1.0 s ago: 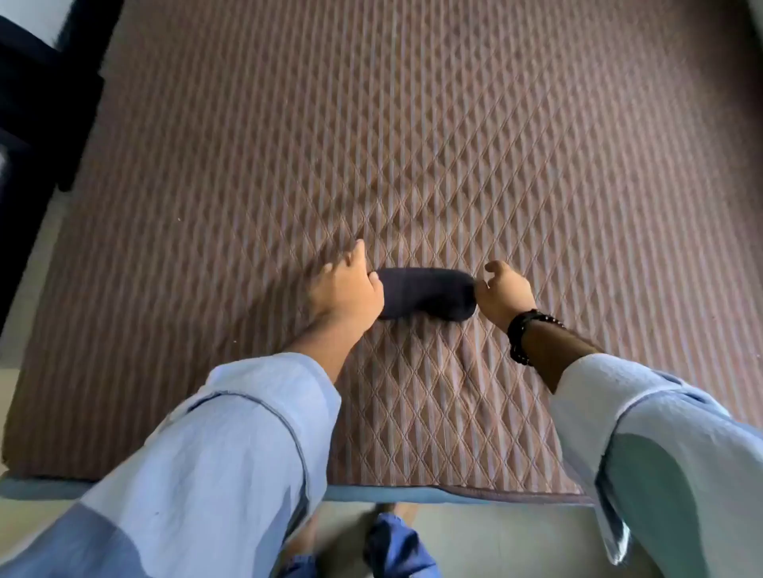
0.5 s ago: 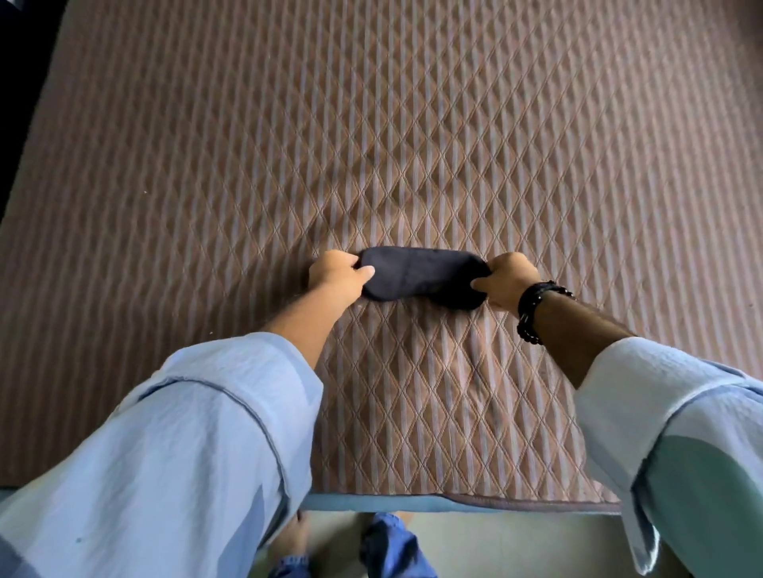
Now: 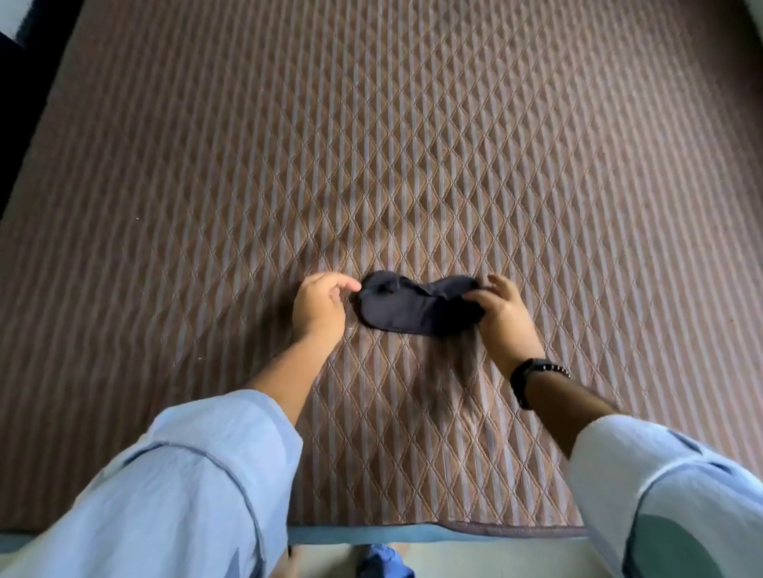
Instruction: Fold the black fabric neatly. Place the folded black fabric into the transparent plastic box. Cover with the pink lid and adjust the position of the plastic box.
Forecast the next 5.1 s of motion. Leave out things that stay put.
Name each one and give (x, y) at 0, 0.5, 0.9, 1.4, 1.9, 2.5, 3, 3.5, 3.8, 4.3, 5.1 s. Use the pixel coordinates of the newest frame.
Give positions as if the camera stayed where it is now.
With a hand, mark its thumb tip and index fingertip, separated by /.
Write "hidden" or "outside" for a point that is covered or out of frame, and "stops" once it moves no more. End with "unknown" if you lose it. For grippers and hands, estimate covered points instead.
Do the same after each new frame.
black fabric sock: (420, 307) (429, 305) (457, 297) (648, 324) hidden hidden hidden hidden hidden hidden hidden
left hand: (324, 296)/(352, 289) (373, 278)/(369, 272) (480, 316)/(476, 308) (586, 325)/(564, 310) unknown
right hand: (477, 309)/(469, 289) (477, 305)/(481, 304) (494, 286)/(469, 305) (683, 352)/(690, 348) unknown

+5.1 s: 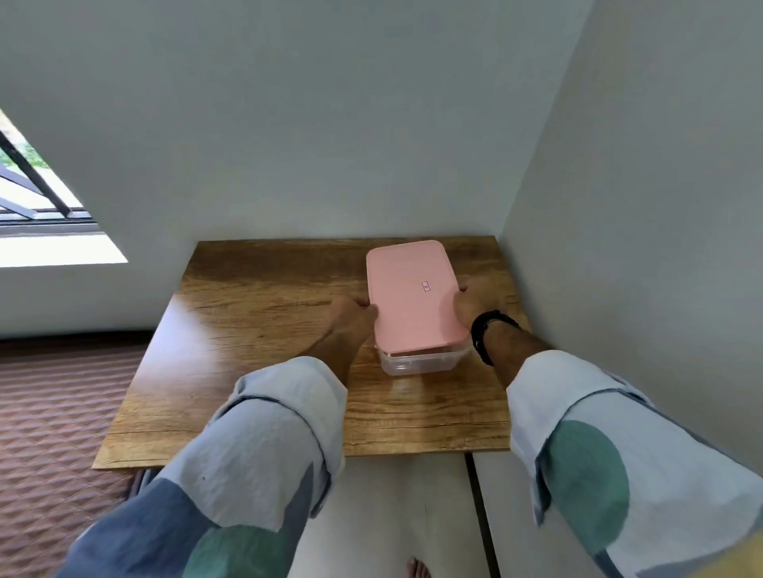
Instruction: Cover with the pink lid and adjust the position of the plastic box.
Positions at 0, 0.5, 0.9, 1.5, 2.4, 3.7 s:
transparent plastic box: (418, 327) (418, 321) (410, 312) (408, 312) (402, 316) (403, 320)
pink plastic lid: (415, 296) (415, 304) (408, 297) (407, 299) (403, 306) (405, 313)
left hand: (373, 304)/(372, 300) (371, 305)/(375, 299) (364, 310)/(361, 298) (368, 304)/(370, 268) (366, 265)/(362, 257) (364, 269)/(366, 251)
right hand: (464, 289)/(454, 294) (459, 310)/(452, 307) (452, 306)/(438, 309) (446, 292)/(447, 284) (437, 251)/(432, 251) (438, 255)/(438, 268)

